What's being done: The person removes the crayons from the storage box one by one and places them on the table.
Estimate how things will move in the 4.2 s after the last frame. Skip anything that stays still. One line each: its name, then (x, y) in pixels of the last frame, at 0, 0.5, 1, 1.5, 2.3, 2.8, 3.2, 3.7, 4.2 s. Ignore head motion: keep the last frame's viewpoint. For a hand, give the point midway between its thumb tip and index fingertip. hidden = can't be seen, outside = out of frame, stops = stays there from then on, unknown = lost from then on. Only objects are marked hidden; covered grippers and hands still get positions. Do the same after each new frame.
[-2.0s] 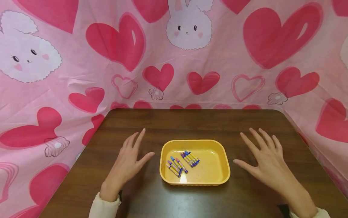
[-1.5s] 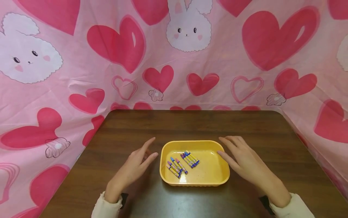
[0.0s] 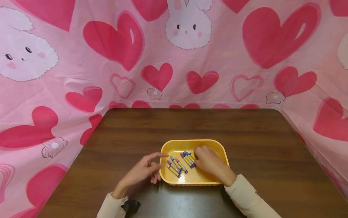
white crayon: (192, 154) (194, 155) (203, 150) (223, 150) (236, 160) (235, 164) stops
right hand: (197, 161) (198, 160) (207, 155) (227, 155) (240, 167) (240, 172) (241, 171) (237, 162) (225, 155)

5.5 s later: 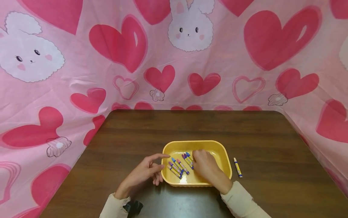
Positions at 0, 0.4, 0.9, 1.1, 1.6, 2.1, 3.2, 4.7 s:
blue crayon: (191, 157) (191, 159) (194, 157) (197, 155) (205, 151) (214, 150) (238, 153) (240, 167)
right hand: (197, 163) (196, 165) (198, 163) (201, 162) (210, 159) (219, 157) (242, 161) (243, 170)

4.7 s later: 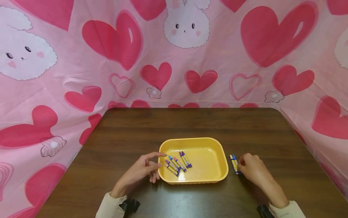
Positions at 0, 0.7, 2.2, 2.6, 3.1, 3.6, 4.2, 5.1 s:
dark purple crayon: (186, 159) (186, 159) (186, 159) (186, 159) (186, 159) (186, 159) (191, 153) (202, 152)
right hand: (240, 167) (241, 163) (200, 152) (192, 156) (189, 164) (191, 166) (196, 160) (206, 157)

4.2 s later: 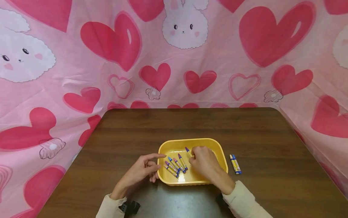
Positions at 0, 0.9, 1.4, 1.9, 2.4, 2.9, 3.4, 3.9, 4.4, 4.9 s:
dark purple crayon: (190, 154) (201, 152) (210, 152) (223, 151) (237, 153) (241, 161) (239, 163) stops
right hand: (195, 161) (205, 158) (214, 158) (227, 158) (241, 160) (245, 166) (243, 167) (242, 166) (242, 161) (233, 152)

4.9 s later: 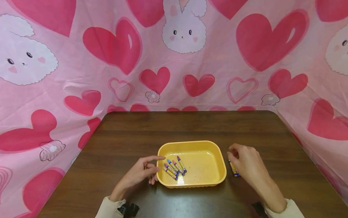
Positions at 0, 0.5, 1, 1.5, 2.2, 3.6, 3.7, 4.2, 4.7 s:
magenta crayon: (182, 164) (182, 164) (182, 164) (182, 164) (180, 164) (188, 157) (190, 157) (199, 156) (209, 154)
right hand: (231, 154) (210, 152) (193, 155) (186, 165) (186, 171) (191, 163) (193, 163) (203, 161) (213, 161)

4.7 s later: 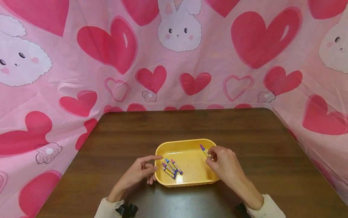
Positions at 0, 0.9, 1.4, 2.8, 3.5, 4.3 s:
magenta crayon: (206, 152) (231, 150) (239, 155) (237, 162) stops
right hand: (210, 158) (235, 156) (243, 160) (242, 165) (230, 153) (183, 158)

